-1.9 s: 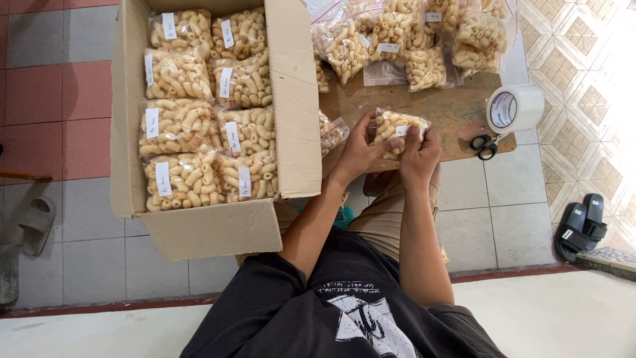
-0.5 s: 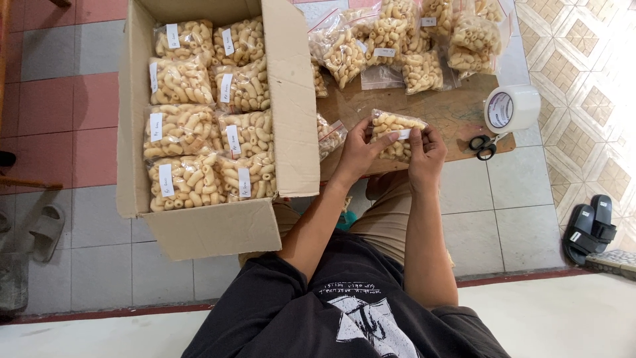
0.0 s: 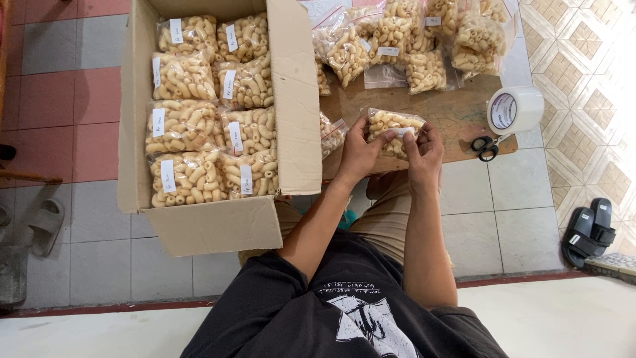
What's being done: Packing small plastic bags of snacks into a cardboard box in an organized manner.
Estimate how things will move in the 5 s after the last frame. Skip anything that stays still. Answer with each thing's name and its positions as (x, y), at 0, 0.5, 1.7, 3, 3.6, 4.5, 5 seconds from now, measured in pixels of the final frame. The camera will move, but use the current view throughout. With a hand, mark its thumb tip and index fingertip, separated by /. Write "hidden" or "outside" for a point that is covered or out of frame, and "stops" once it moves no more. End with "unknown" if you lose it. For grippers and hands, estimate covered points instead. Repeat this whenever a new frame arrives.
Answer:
clear labeled bag of tube-shaped snacks: (396, 132) (398, 131) (307, 58) (157, 40) (152, 39) (175, 34) (175, 34)
left hand: (395, 133)/(385, 116) (398, 132)/(385, 115) (295, 86)/(236, 47) (200, 113)/(169, 76) (202, 110)/(167, 74) (403, 99)/(367, 45) (396, 147)/(385, 133)
right hand: (411, 132)/(415, 121) (409, 131)/(416, 120) (313, 46)/(315, 39) (154, 54)/(133, 42) (149, 57)/(125, 38) (367, 36)/(360, 17) (406, 103)/(424, 63)

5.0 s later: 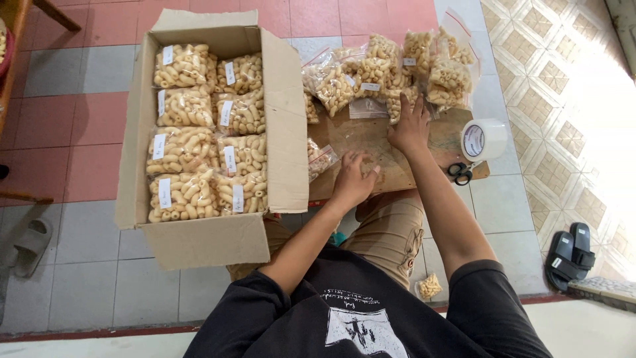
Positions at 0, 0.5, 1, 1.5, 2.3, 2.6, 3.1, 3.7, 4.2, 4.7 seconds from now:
clear labeled zip bag of tube-shaped snacks: (400, 102) (379, 149) (358, 180) (374, 167) (367, 173) (369, 172) (363, 180) (361, 177) (363, 179) (361, 183)
left hand: (379, 169)/(370, 157) (363, 168)/(353, 159) (364, 186)/(351, 169) (352, 180)/(349, 166) (357, 180)/(351, 171) (353, 169)/(353, 167) (353, 177)/(351, 174) (354, 182)/(353, 179) stops
right hand: (388, 130)/(404, 96) (373, 176)/(379, 157) (368, 190)/(365, 182) (380, 175)/(384, 168) (371, 179)/(376, 168) (380, 170)/(382, 163) (375, 178)/(379, 172) (370, 180)/(373, 172) (371, 180)/(373, 175) (368, 183)/(372, 179)

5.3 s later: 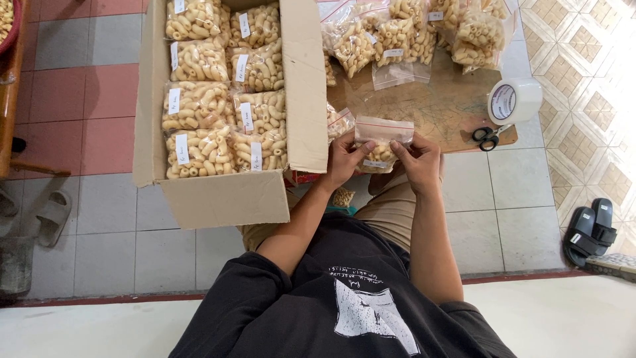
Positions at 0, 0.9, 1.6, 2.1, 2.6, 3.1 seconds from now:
left hand: (375, 140)/(374, 138) (388, 162)/(378, 139) (381, 149)/(370, 133) (390, 153)/(377, 136) (381, 141)/(375, 129) (388, 146)/(377, 131)
right hand: (389, 142)/(393, 144) (388, 145)/(385, 145) (388, 145)/(388, 128) (389, 140)/(400, 126) (402, 135)/(403, 128) (412, 138)/(398, 143)

